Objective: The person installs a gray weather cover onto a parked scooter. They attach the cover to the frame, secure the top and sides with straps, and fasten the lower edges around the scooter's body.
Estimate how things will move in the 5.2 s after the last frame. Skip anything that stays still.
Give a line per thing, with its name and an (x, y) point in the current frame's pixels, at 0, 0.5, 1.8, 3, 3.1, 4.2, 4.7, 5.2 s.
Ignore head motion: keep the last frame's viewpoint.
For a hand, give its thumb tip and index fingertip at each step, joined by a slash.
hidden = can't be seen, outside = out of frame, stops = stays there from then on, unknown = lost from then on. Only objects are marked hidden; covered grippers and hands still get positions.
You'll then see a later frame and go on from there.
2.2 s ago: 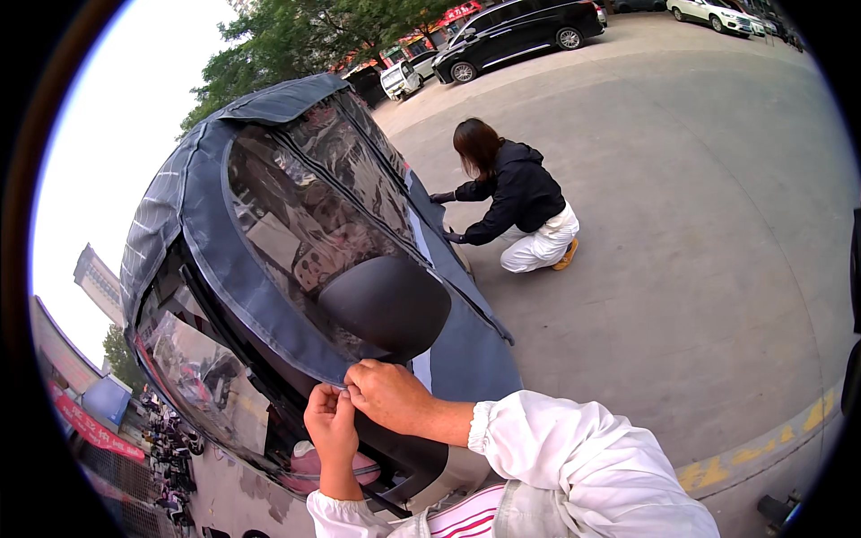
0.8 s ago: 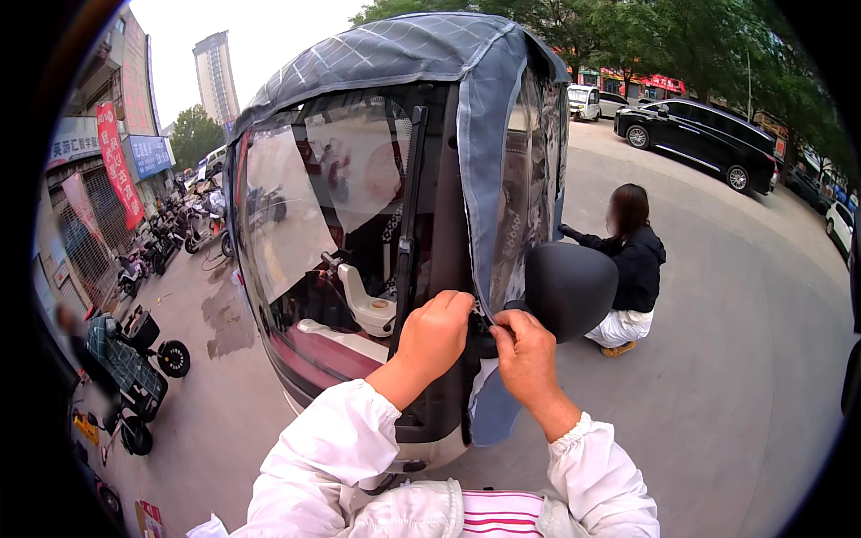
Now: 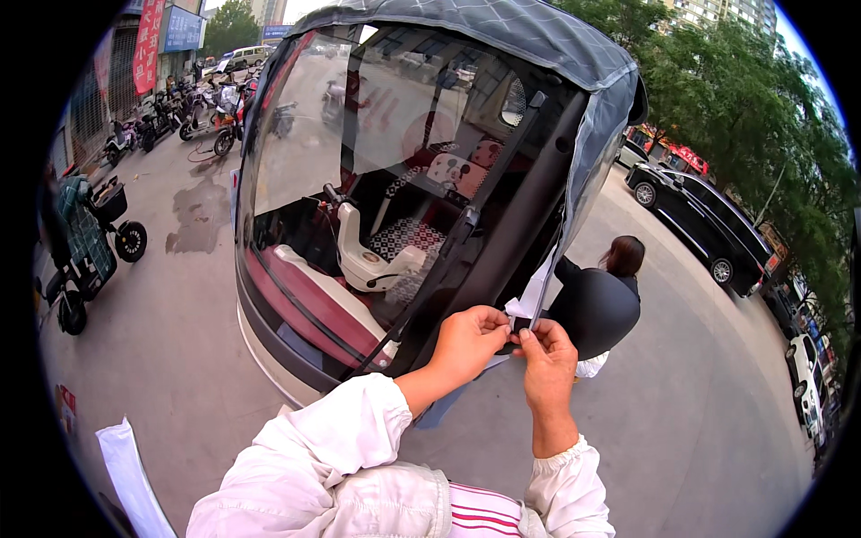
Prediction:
gray weather cover: (585, 155) (586, 156) (588, 162) (587, 160) (588, 162) (582, 163) (591, 153) (606, 139)
white adhesive backing strip: (530, 296) (527, 296) (524, 298) (515, 301) (516, 302) (526, 284) (526, 257) (534, 144)
left hand: (507, 328)/(505, 324) (508, 326)/(510, 327) (506, 334)/(505, 327) (498, 323)/(496, 318) (496, 321)/(495, 309) (498, 304)/(502, 301) (506, 223)/(503, 223) (522, 115)/(520, 115)

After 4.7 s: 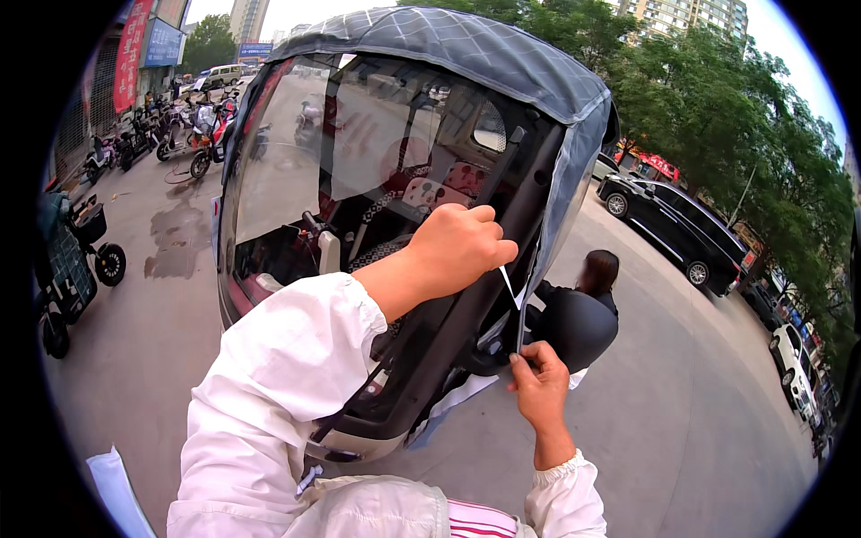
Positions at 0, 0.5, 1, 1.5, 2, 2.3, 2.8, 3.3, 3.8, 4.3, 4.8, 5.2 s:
gray weather cover: (568, 182) (581, 167) (590, 151) (584, 146) (583, 142) (584, 140) (586, 131) (584, 109) (584, 117) (585, 98) (588, 120) (587, 133)
white adhesive backing strip: (510, 285) (515, 179) (516, 215) (530, 171) (553, 189) (544, 231) (552, 178) (548, 103) (535, 75) (558, 107) (577, 135) (570, 135)
left hand: (489, 254)/(487, 255) (504, 151)/(502, 151) (517, 137)/(523, 152) (533, 184)/(551, 174) (518, 226)/(550, 190) (517, 251)/(532, 232) (527, 146)/(532, 147) (510, 69)/(517, 69) (512, 29)/(523, 38) (548, 137)/(549, 132) (544, 132)/(544, 129) (537, 122)/(539, 116)
right hand: (512, 355)/(517, 358) (516, 363)/(513, 360) (499, 369)/(528, 340) (527, 260)/(540, 263) (523, 263)/(538, 267) (541, 269)/(548, 276) (559, 278)/(567, 284) (567, 279)/(574, 288) (560, 282)/(568, 290) (554, 278)/(564, 285) (557, 278)/(565, 284) (562, 279)/(571, 288)

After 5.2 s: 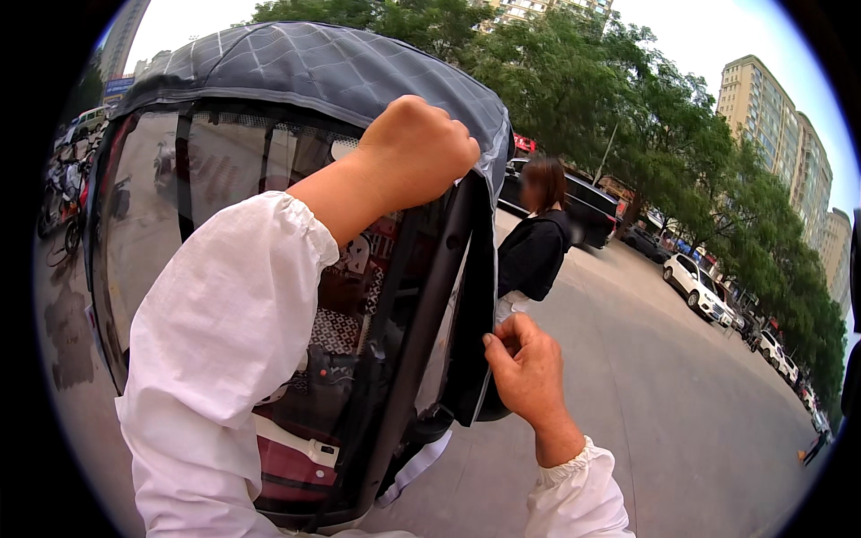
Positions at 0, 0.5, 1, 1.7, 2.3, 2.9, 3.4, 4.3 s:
gray weather cover: (494, 168) (492, 180) (488, 199) (475, 227) (459, 273) (441, 277) (434, 275) (401, 260)
white adhesive backing strip: (477, 177) (469, 182) (334, 118) hidden hidden hidden hidden hidden
left hand: (434, 162)/(439, 157) (441, 180)/(430, 188) (328, 135)/(316, 145) (449, 179)/(480, 184) (409, 203)/(456, 223) (389, 307)/(424, 310) (388, 348)/(410, 346) (364, 426)/(393, 415)
right hand: (491, 337)/(503, 344) (484, 342)/(493, 345) (460, 345)/(473, 345) (424, 339)/(434, 339) (381, 385)/(403, 364) (391, 423)/(413, 413) (387, 425)/(392, 425) (411, 446)/(426, 436)

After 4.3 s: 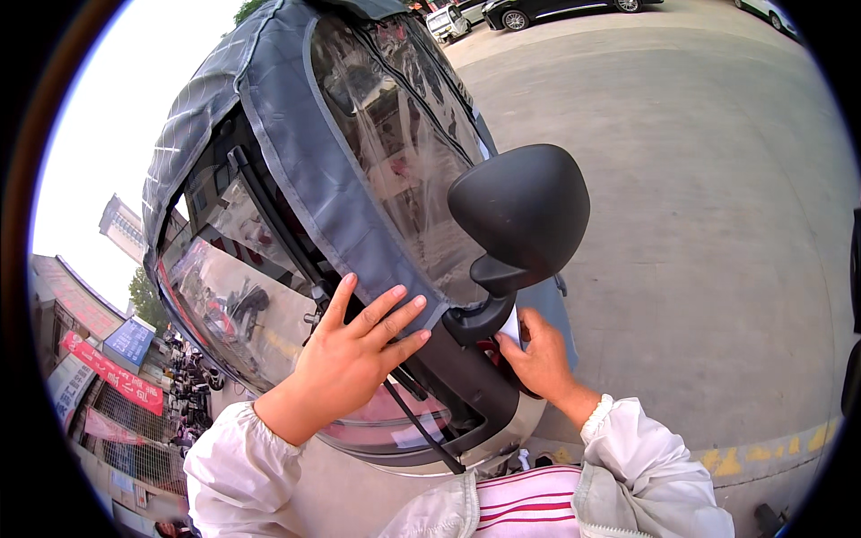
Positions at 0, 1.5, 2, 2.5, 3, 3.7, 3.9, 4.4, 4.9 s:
gray weather cover: (336, 182) (334, 231) (332, 224) (354, 224) (367, 220) (357, 166) (342, 158) (331, 148) (361, 148)
white adhesive backing strip: hidden (486, 352) (466, 348) (474, 342) (457, 372) stops
left hand: (386, 358)/(418, 330) (503, 340)/(478, 353) (470, 357)/(454, 369) (473, 353)/(461, 364) (474, 353)/(462, 365) (450, 346)/(435, 343) (454, 340)/(436, 343) (450, 342)/(435, 345) (454, 351)/(434, 344)
right hand: (502, 337)/(517, 317) (525, 346)/(511, 317) (517, 379)/(509, 344) (500, 386)/(506, 363) (515, 379)/(528, 379) (427, 325)/(449, 323) (435, 320)/(455, 317) (472, 309)/(494, 303) (452, 332)/(448, 327)

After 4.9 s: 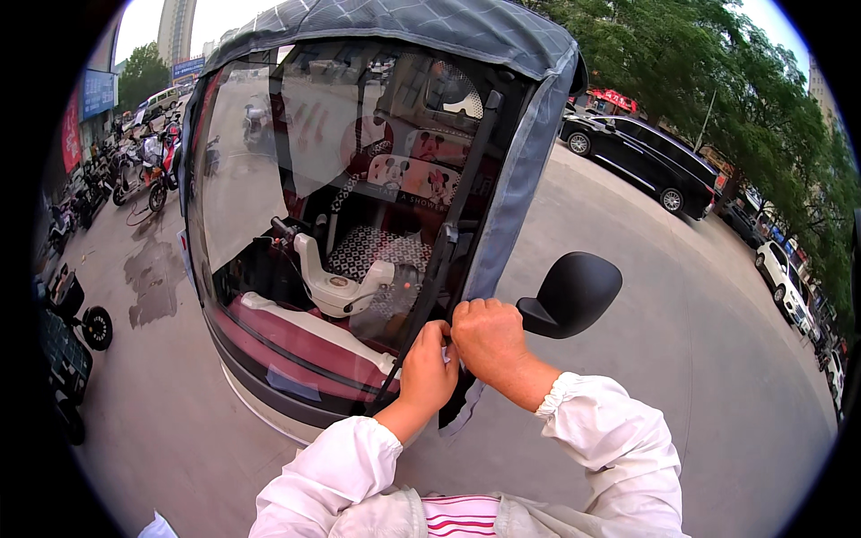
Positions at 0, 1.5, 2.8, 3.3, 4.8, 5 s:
gray weather cover: (525, 175) (532, 158) (534, 163) (527, 172) (499, 195) (499, 202)
left hand: (454, 345)/(447, 329) (447, 345)/(440, 332) (512, 179)/(529, 139) (494, 209)/(526, 140) (468, 371)/(462, 360) (464, 390)/(458, 371)
right hand: (467, 330)/(472, 325) (520, 312)/(539, 323) (475, 328)/(478, 325) (469, 327)/(473, 327) (474, 379)/(479, 359) (465, 379)/(473, 373)

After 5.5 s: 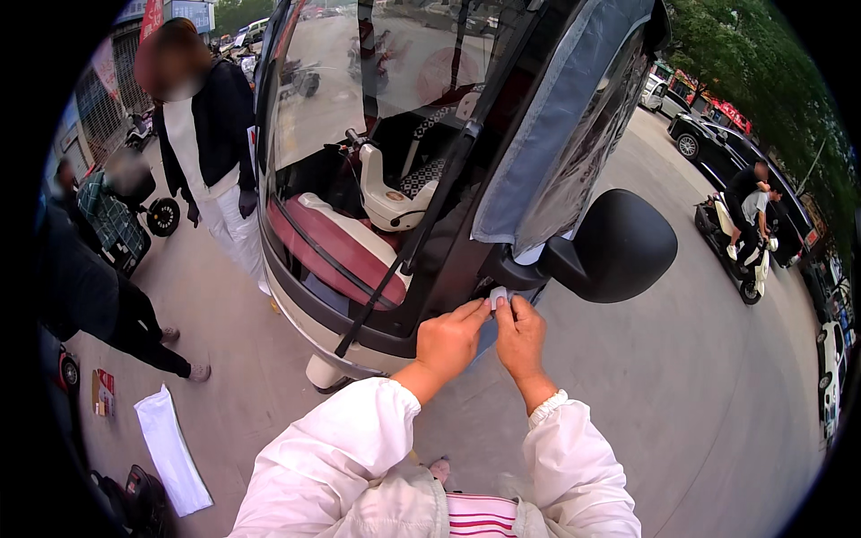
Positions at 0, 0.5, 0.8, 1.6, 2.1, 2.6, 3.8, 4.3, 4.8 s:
gray weather cover: (554, 134) (550, 131) (553, 127) (554, 128) (555, 129) (556, 128) (576, 129) (580, 118) (579, 122)
white adhesive backing strip: hidden hidden hidden (483, 349) (488, 349) (494, 350) (500, 356) hidden hidden
left hand: (480, 320)/(488, 302) (506, 306)/(501, 296) (503, 308)/(499, 299) (503, 301)/(500, 303) (503, 308)/(501, 299) (503, 303)/(498, 303) (507, 303)/(503, 307) (503, 301)/(493, 300) (508, 300)/(500, 289)
right hand: (498, 300)/(503, 315) (503, 315)/(506, 301) (505, 315)/(508, 303) (504, 317)/(507, 307) (505, 317)/(508, 308) (503, 310)/(505, 306) (517, 302)/(511, 307) (518, 304)/(515, 311) (525, 304)/(521, 307)

